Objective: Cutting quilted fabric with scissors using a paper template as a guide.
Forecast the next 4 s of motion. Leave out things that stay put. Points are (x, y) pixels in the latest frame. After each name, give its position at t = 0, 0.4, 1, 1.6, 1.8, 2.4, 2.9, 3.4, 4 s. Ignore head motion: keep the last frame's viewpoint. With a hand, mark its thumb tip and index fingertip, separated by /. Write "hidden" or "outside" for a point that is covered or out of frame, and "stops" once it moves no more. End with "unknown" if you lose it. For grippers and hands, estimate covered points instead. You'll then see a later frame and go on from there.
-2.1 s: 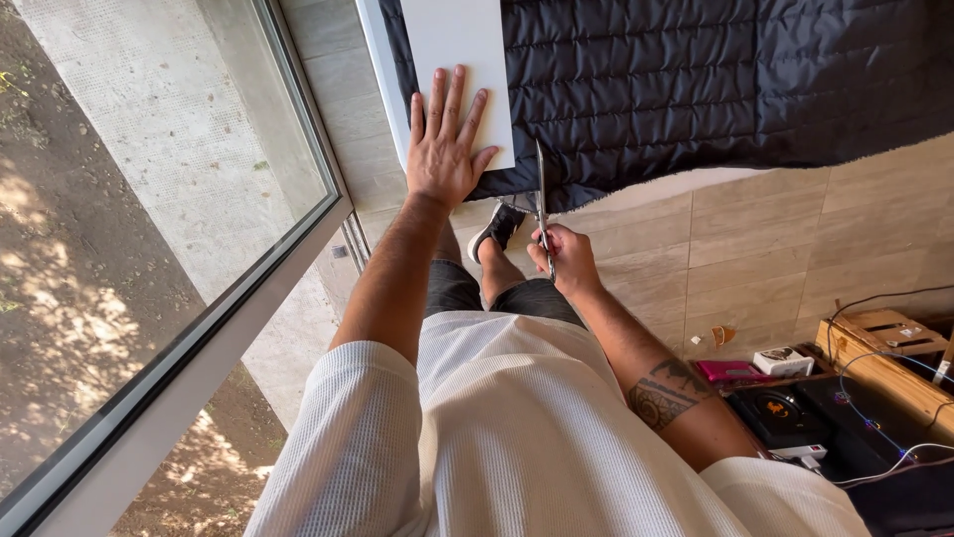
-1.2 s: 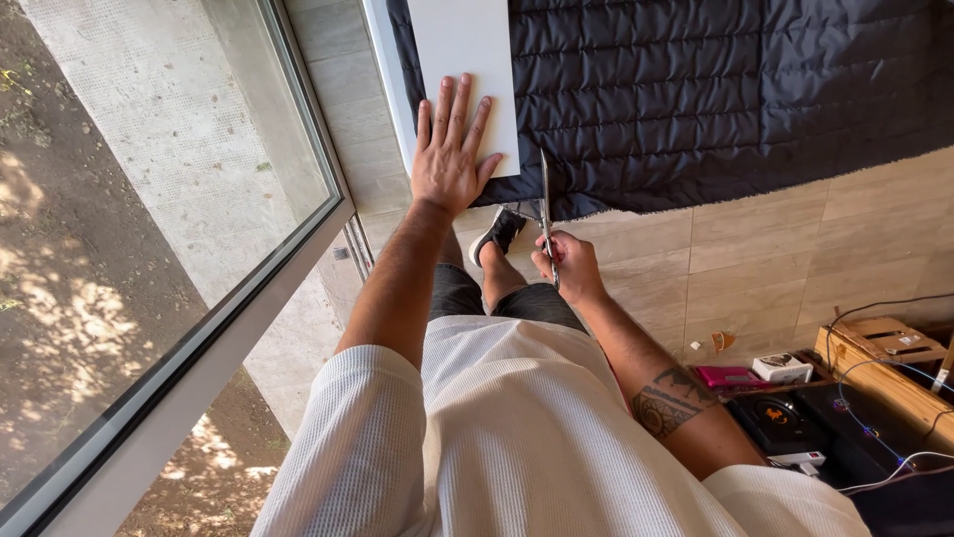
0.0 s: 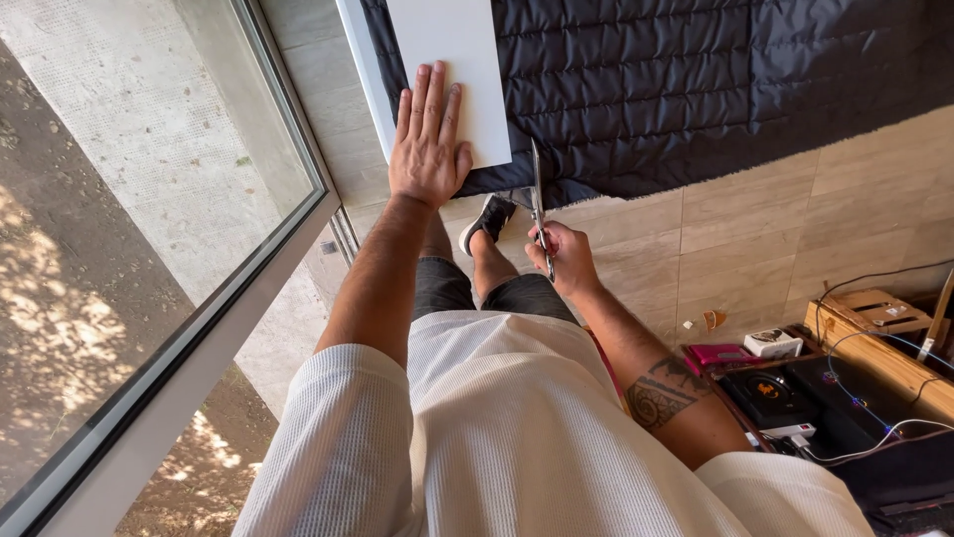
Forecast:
metal scissors: (538, 213) (538, 209) (534, 210) (539, 206) (539, 203) (535, 187) (534, 176) (535, 160) (535, 159)
right hand: (533, 247)/(531, 243) (530, 242)/(531, 244) (535, 251)/(529, 251) (531, 240)/(532, 241) (531, 237)/(532, 238) (534, 225)/(528, 228) (528, 218)/(525, 215) (528, 201)/(526, 201) (528, 202)/(526, 204)

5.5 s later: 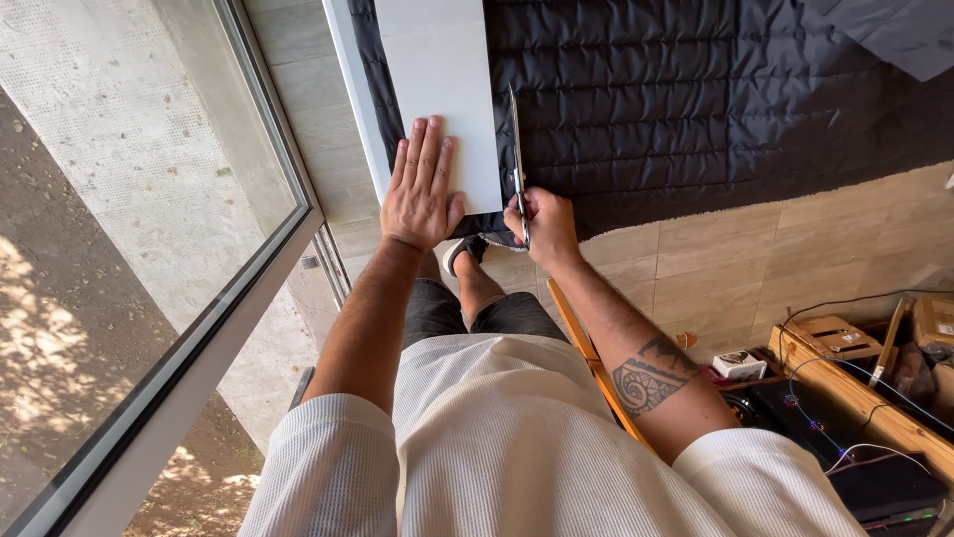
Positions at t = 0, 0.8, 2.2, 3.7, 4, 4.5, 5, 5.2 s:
metal scissors: (519, 173) (524, 179) (513, 83) (515, 45) outside outside outside outside
right hand: (504, 214)/(505, 211) (511, 221)/(515, 220) (498, 133)/(499, 129) (500, 98)/(501, 96) (494, 53)/(493, 57) (494, 16)/(494, 25) (492, 5)/(493, 8) outside

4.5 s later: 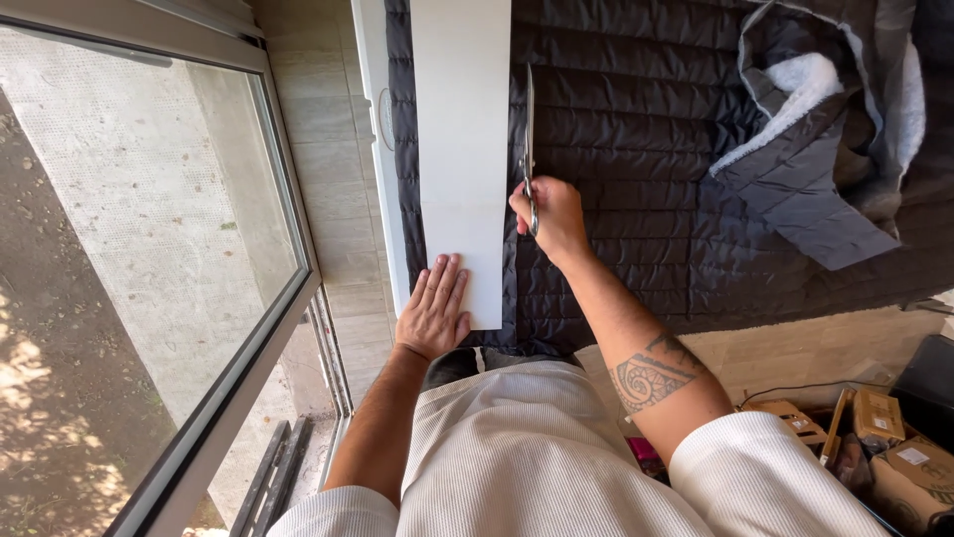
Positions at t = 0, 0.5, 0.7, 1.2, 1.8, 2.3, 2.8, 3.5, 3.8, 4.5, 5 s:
metal scissors: (529, 157) (527, 145) (529, 118) (525, 104) (523, 87) (524, 160) (524, 169) (526, 151) (525, 156) (527, 108) (529, 70)
white paper template: (462, 154) (462, 154) (462, 154) (462, 154) (462, 154) (454, 215) (467, 215) stops
large black quilted fabric: (656, 157) (656, 157) (656, 157) (656, 157) (656, 157) (666, 135) (661, 125) stops
left hand: (468, 314)/(468, 270) (468, 314)/(467, 270) (467, 314)/(466, 270) (464, 315)/(465, 269) (464, 313)/(464, 268) (464, 348)/(462, 309) (474, 158)/(475, 109) (469, 143)/(451, 80) stops
right hand: (512, 198)/(510, 202) (511, 190)/(511, 189) (512, 162)/(509, 166) (509, 149)/(508, 153) (506, 132)/(503, 137) (513, 196)/(513, 210) (511, 204)/(512, 210) (508, 188)/(509, 190) (511, 193)/(511, 192) (511, 150)/(512, 151) (514, 119)/(514, 122)

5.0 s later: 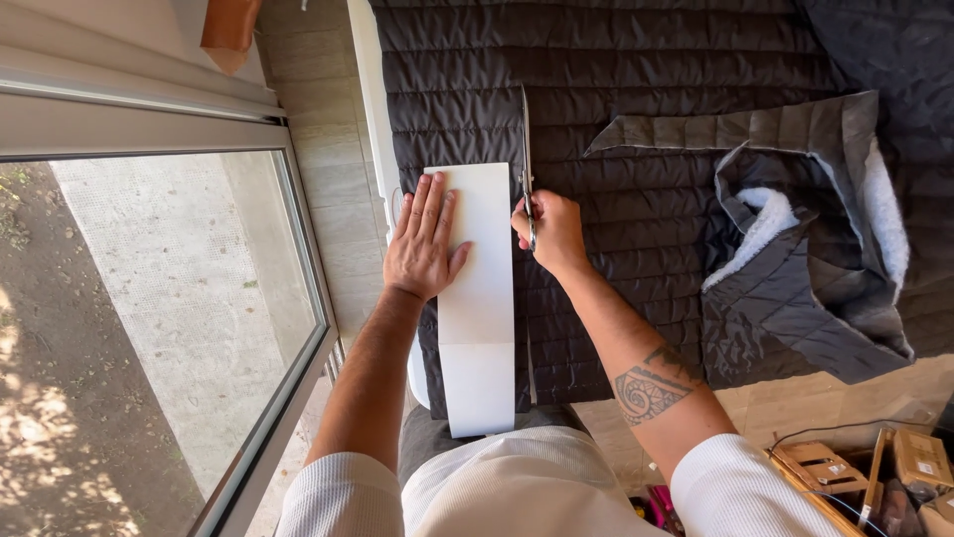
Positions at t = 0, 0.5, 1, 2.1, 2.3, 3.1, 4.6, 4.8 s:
metal scissors: (528, 176) (526, 139) (524, 99) (521, 54) (519, 47) (523, 33) (540, 78) (562, 202)
right hand: (516, 219)/(516, 221) (514, 182)/(513, 189) (512, 140)/(513, 147) (507, 99)/(510, 115) (507, 90)/(509, 104) (508, 78)/(521, 98) (516, 125)/(528, 144) (538, 233)/(555, 226)

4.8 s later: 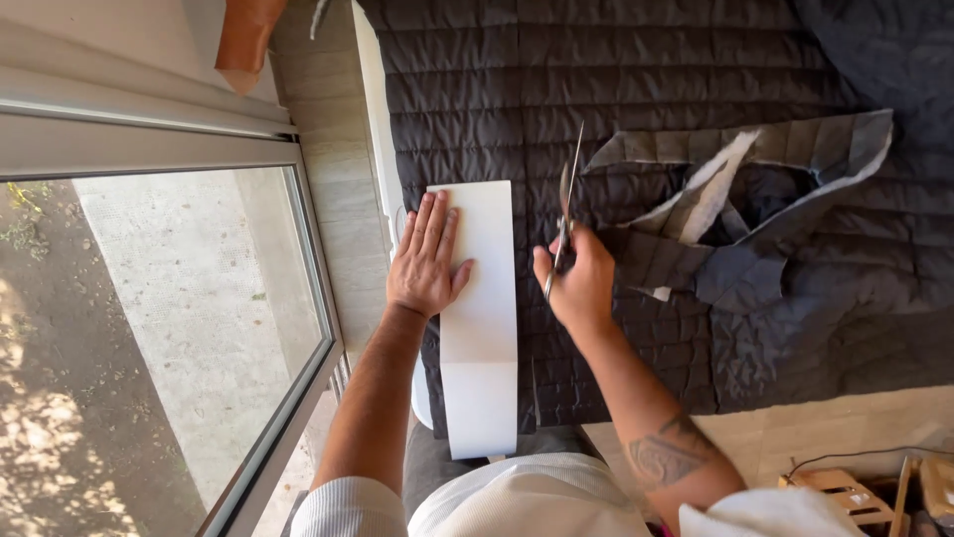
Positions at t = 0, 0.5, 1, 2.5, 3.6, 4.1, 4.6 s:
metal scissors: (565, 218) (541, 316) (551, 362) (748, 215) (382, 232) (375, 195) (372, 190)
white paper template: (477, 321) (477, 321) (477, 321) (678, 263) (702, 249) stops
large black quilted fabric: (648, 194) (648, 194) (648, 194) (648, 194) (592, 203) stops
left hand: (475, 259)/(457, 206) (476, 273)/(455, 223) (477, 336)/(455, 291) (417, 321)/(414, 274) (360, 142)/(300, 89) stops
right hand: (541, 250)/(558, 243) (542, 339)/(560, 310) (551, 386)/(569, 357) (711, 275)/(734, 249) (366, 272)/(374, 271) (359, 229)/(365, 233) (356, 223)/(363, 231)

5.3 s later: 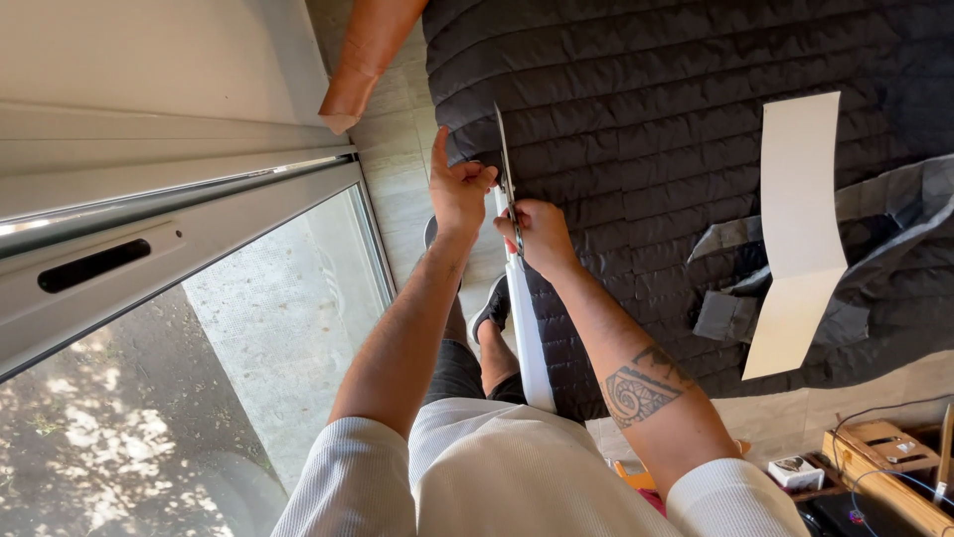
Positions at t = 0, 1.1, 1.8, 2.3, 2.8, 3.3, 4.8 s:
metal scissors: (508, 186) (510, 192) (578, 404) (581, 398) (593, 381) (566, 287) (502, 181)
large black quilted fabric: (674, 191) (670, 194) (649, 200) (649, 200) (649, 200) (649, 200) (655, 181)
small black fabric trimming: (474, 172) (472, 158) (437, 119) (437, 142) (459, 122) (447, 112) hidden
left hand: (489, 173)/(442, 133) (475, 168)/(448, 129) (440, 129)/(437, 99) (445, 152)/(446, 139) (444, 124)/(445, 113) (443, 114)/(457, 107) (435, 113)/(419, 86)
right hand: (495, 224)/(503, 235) (497, 226)/(505, 242) (572, 430)/(591, 417) (570, 415)/(597, 400) (572, 401)/(594, 396) (545, 307)/(570, 288) (494, 216)/(501, 222)

